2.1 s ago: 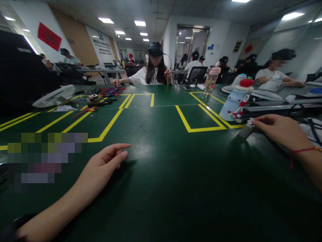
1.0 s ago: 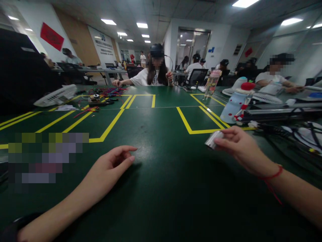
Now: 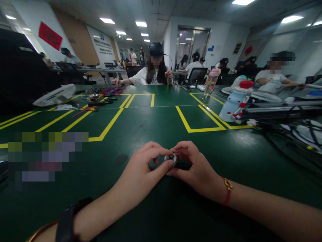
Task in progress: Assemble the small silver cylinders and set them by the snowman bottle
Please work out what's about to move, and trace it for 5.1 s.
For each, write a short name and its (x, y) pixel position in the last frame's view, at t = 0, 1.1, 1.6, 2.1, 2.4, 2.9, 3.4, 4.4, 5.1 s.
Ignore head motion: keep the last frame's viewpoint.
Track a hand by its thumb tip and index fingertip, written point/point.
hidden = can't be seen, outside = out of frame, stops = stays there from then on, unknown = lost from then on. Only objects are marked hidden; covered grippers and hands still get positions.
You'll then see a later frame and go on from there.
small silver cylinder: (171, 161) (248, 129) (247, 130) (247, 130) (247, 130) (247, 130) (245, 129) (177, 171) (170, 163)
left hand: (172, 160)/(175, 156) (125, 149)/(127, 145) (129, 152)/(130, 148) (131, 153)/(131, 150) (130, 153)/(131, 150) (130, 154)/(132, 151) (131, 154)/(132, 151) (132, 155)/(134, 153) (172, 161)/(175, 158)
right hand: (170, 175)/(173, 151) (240, 131)/(249, 124) (166, 172)/(166, 168) (256, 121)/(258, 122) (256, 123)/(259, 124) (251, 124)/(253, 125) (241, 131)/(248, 124) (177, 156)/(173, 165) (169, 176)/(172, 151)

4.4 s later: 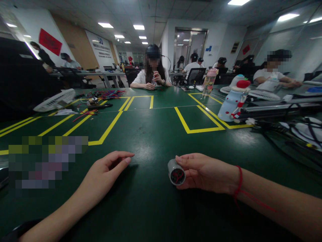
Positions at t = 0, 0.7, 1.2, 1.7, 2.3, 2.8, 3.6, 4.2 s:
small silver cylinder: (176, 173) (169, 164) (173, 165) (239, 129) (240, 129) (241, 130) (235, 127) (172, 170)
left hand: (131, 158)/(134, 156) (170, 163)/(173, 159) (163, 173)/(165, 172) (134, 152)/(139, 151) (138, 153)/(139, 154) (138, 154)/(138, 156) (138, 154)/(138, 157) (165, 177)/(170, 163)
right hand: (175, 158)/(172, 166) (168, 178)/(171, 153) (171, 177)/(170, 156) (229, 126)/(240, 119) (221, 120)/(221, 120) (244, 122)/(247, 123) (232, 127)/(238, 123) (172, 154)/(164, 168)

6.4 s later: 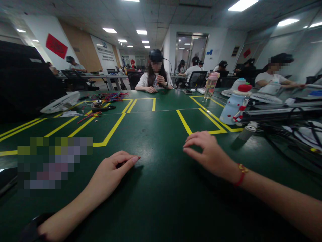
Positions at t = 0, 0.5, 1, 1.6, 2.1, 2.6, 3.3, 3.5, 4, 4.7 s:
small silver cylinder: (248, 132) (248, 132) (248, 132) (247, 132) (168, 170) (168, 169) (166, 169) (173, 158) (175, 159) (205, 136)
left hand: (139, 158)/(140, 162) (139, 158)/(140, 163) (139, 159)/(141, 163) (139, 160)/(140, 165) (170, 184)/(172, 160) (178, 178)/(166, 170) (172, 176)/(165, 169) (178, 191)/(169, 168) (175, 157)/(176, 153) (156, 163)/(157, 156)
right hand: (186, 150)/(186, 148) (252, 126)/(255, 127) (250, 127)/(253, 125) (241, 132)/(251, 127) (174, 158)/(170, 164) (178, 154)/(167, 178) (174, 163)/(169, 164) (177, 165)/(175, 147) (178, 170)/(178, 151) (202, 142)/(206, 130)

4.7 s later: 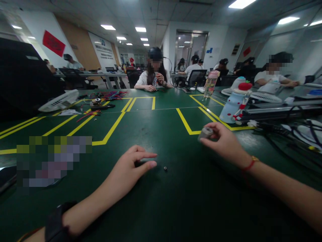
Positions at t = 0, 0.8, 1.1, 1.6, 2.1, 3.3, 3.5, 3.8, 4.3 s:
small silver cylinder: (206, 134) (246, 131) (246, 131) (246, 131) (246, 131) (173, 170) (173, 164) (174, 163) (176, 161)
left hand: (156, 161)/(158, 155) (138, 154)/(137, 155) (140, 153)/(139, 156) (140, 155)/(138, 157) (140, 154)/(138, 157) (149, 165)/(151, 160) (154, 164)/(157, 158) (172, 158)/(176, 157) (167, 171)/(167, 168)
right hand: (202, 140)/(206, 129) (175, 154)/(175, 155) (247, 121)/(248, 122) (251, 122)/(254, 124) (249, 124)/(253, 126) (175, 159)/(170, 158) (174, 173)/(170, 158) (174, 176)/(176, 149) (177, 171)/(174, 153)

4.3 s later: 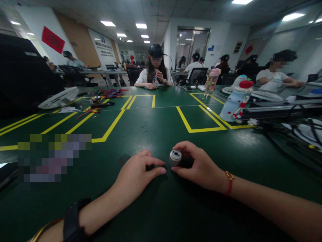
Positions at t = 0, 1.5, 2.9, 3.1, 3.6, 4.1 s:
small silver cylinder: (175, 159) (247, 130) (247, 130) (250, 127) (177, 162) (175, 158)
left hand: (166, 169)/(166, 165) (139, 152)/(139, 156) (139, 152)/(138, 156) (139, 153)/(138, 156) (139, 153)/(139, 157) (150, 158)/(152, 151)
right hand: (176, 169)/(173, 150) (256, 123)/(259, 125) (254, 123)/(255, 124) (244, 130)/(254, 125) (177, 149)/(175, 156) (174, 171)/(174, 154)

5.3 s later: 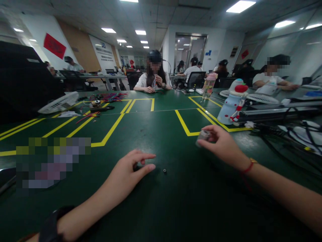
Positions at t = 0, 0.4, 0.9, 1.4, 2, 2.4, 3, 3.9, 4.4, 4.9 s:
small silver cylinder: (203, 138) (224, 136) (248, 133) (248, 133) (248, 133) (248, 133) (248, 130) (174, 162) (173, 163) (177, 162)
tiny metal ring: (165, 171) (165, 171) hidden hidden hidden hidden hidden hidden hidden (164, 164)
left hand: (155, 164)/(157, 157) (136, 153)/(136, 153) (137, 153)/(137, 155) (137, 154)/(136, 156) (136, 154)/(137, 155) (136, 155)/(137, 156) (136, 154)/(137, 156) (171, 189)/(174, 166) (164, 165)/(169, 159) (164, 164)/(164, 163)
right hand: (200, 142)/(203, 132) (227, 134)/(240, 122) (210, 129)/(210, 130) (250, 125)/(254, 126) (253, 127)/(258, 128) (250, 126)/(255, 127) (246, 133)/(254, 126) (177, 163)/(173, 150) (173, 176)/(171, 151) (175, 173)/(173, 156)

